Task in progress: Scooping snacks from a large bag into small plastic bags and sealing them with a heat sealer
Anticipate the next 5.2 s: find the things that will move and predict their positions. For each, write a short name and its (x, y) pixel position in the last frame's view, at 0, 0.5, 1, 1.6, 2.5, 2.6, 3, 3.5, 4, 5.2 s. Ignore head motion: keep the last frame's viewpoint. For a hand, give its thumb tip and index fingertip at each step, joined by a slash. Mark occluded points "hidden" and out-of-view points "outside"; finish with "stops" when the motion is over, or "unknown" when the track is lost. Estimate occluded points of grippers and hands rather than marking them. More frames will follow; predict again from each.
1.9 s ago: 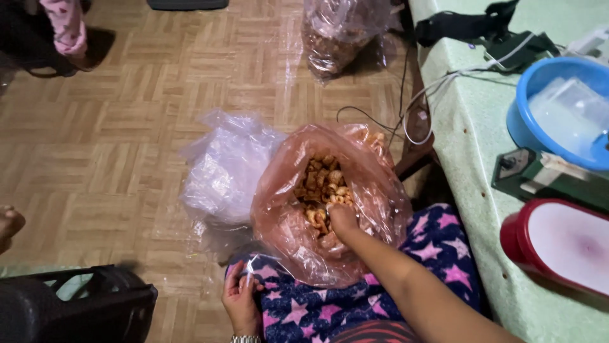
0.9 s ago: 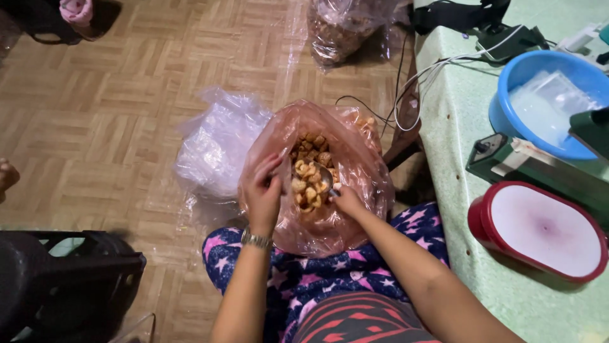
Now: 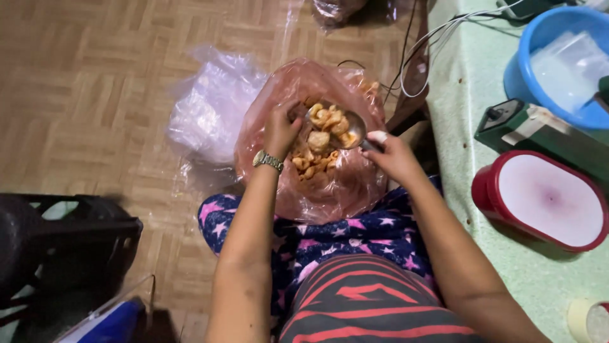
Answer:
metal scoop: (346, 130) (345, 123) (343, 123) (342, 113) (302, 147) stops
small clear plastic bag: (299, 124) (310, 128) (318, 131) (304, 124) (311, 112) (310, 114) (273, 129) (274, 149) (277, 148) (283, 152)
curled golden snack piece: hidden hidden hidden hidden hidden hidden hidden hidden (311, 146) (343, 119)
left hand: (299, 122)/(300, 102) (310, 126)/(317, 107) (316, 137)/(320, 114) (299, 126)/(300, 109) (298, 81)/(301, 58) (309, 119)/(300, 69) (286, 147)/(277, 127) (294, 173)/(277, 147) (301, 171)/(276, 142) (301, 178)/(283, 152)
right hand: (362, 159)/(364, 140) (369, 148)/(369, 132) (365, 134)/(372, 126) (363, 126)/(375, 117) (323, 109)/(323, 103) (327, 101)/(326, 97) (310, 120)/(308, 113) (296, 178)/(306, 169) (306, 144)/(312, 143) (355, 114)/(354, 116)

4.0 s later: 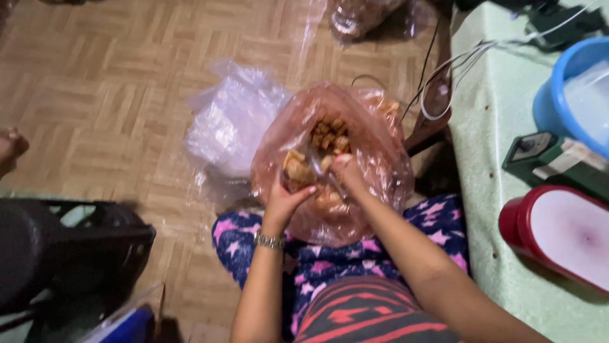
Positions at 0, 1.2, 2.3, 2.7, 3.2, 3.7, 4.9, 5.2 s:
small clear plastic bag: (298, 170) (303, 173) (290, 173) (281, 175) (279, 177) (303, 175) (360, 192) (375, 186)
large rectangular ridged snack piece: hidden hidden hidden hidden hidden (348, 136) (367, 196) (382, 187)
curled golden snack piece: (328, 164) (365, 142) hidden hidden hidden hidden hidden hidden
left hand: (322, 195)/(296, 163) (321, 200)/(302, 172) (306, 204)/(281, 168) (301, 203)/(278, 169) (298, 205)/(275, 172) (300, 199)/(295, 168) (351, 214)/(361, 185) (362, 211)/(370, 187)
right hand: (324, 162)/(329, 161) (378, 138)/(378, 139) (322, 197)/(325, 192) (334, 199)/(332, 195) (329, 182)/(330, 179) (368, 124)/(366, 123) (371, 181)/(373, 178) (389, 169)/(392, 170)

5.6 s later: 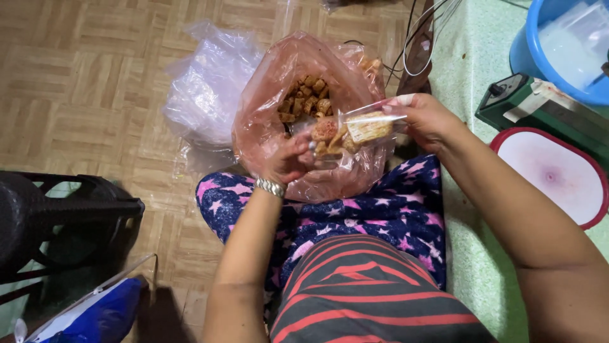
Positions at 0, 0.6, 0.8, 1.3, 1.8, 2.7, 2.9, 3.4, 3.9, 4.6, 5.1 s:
small clear plastic bag: (352, 131) (351, 132) (347, 133) (358, 125) (472, 145) outside outside outside outside outside outside
large rectangular ridged snack piece: (369, 127) (354, 133) (349, 134) (354, 130) (480, 152) outside outside outside outside outside outside
left hand: (315, 142)/(321, 127) (334, 133)/(334, 126) (331, 134)/(332, 124) (342, 138)/(344, 111) (435, 176)/(477, 117) (599, 126)/outside outside outside outside outside outside
right hand: (384, 110)/(385, 111) (364, 115)/(367, 113) (363, 127)/(363, 118) (386, 119)/(380, 92) (525, 137)/(491, 112) outside outside outside outside outside outside

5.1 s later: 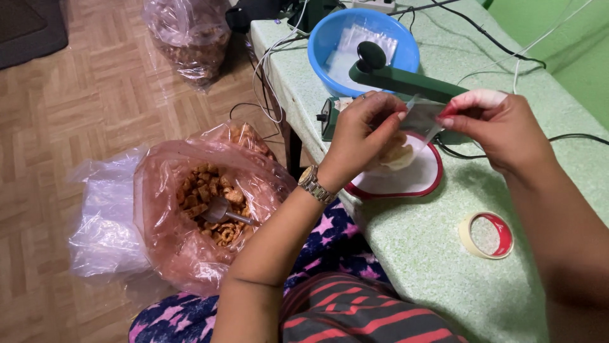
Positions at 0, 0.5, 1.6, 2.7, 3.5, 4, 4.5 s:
small clear plastic bag: (407, 138) (414, 138) (390, 144) (401, 144) stops
green heat sealer: (411, 93) (411, 93) (411, 93) (412, 114) (415, 121) (417, 123) (408, 111)
large rectangular ridged snack piece: (399, 155) (406, 158) (390, 140) (402, 133) stops
left hand: (398, 118)/(402, 113) (411, 119)/(409, 116) (350, 100)/(350, 101) (388, 52)/(366, 62) (407, 48)/(392, 58) (405, 48)/(392, 58) (405, 14)/(399, 18)
right hand: (448, 124)/(448, 110) (454, 130)/(453, 115) (411, 78)/(403, 81) (402, 79)/(412, 73) (406, 82)/(415, 69) (404, 80)/(415, 68) (402, 71)/(411, 59)

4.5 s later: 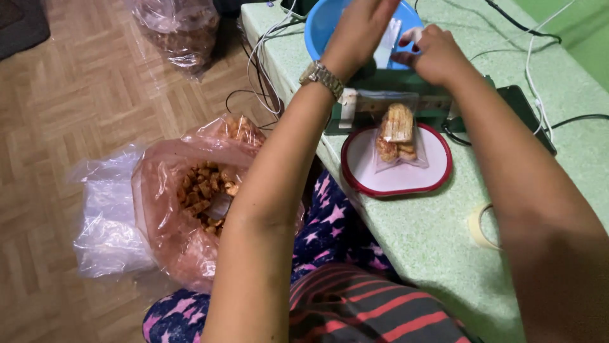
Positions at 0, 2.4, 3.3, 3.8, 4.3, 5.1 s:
metal scoop: (220, 206) hidden (227, 204) (234, 205) (249, 224) (245, 224)
small clear plastic bag: hidden (334, 58) (178, 297) (168, 278) (202, 233) (161, 264)
green heat sealer: (404, 97) (391, 99) stops
left hand: (394, 1)/(389, 5) (324, 67)/(318, 28) (175, 294)/(166, 294) (163, 280)/(164, 274) (217, 239)/(208, 227) (165, 276)/(148, 257)
right hand: (395, 58)/(404, 45) (598, 192)/(579, 182) (252, 218)/(258, 210) (247, 191)/(250, 189) (266, 209)/(267, 204) (262, 234)/(268, 226)

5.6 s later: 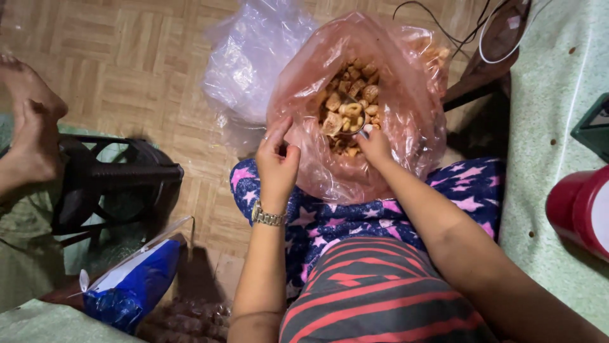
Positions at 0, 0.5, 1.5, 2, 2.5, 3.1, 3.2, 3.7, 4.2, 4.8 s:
metal scoop: (346, 118) (368, 101) (387, 112) (387, 107) (394, 115) (371, 157) stops
small clear plastic bag: (298, 133) (322, 108) (363, 115) (363, 123) (340, 121) (358, 138) (362, 146) (463, 169) outside outside
left hand: (292, 150)/(293, 119) (321, 111)/(324, 88) (355, 117)/(356, 90) (359, 124)/(359, 101) (332, 126)/(331, 106) (353, 146)/(358, 116) (365, 156)/(373, 126) (473, 210)/(452, 110) (600, 221)/outside outside
right hand: (355, 141)/(360, 139) (389, 128)/(392, 126) (403, 123)/(417, 113) (404, 117)/(412, 106) (415, 127)/(428, 119) (366, 157)/(377, 123) (372, 177)/(372, 148) (468, 177)/(481, 163) outside outside

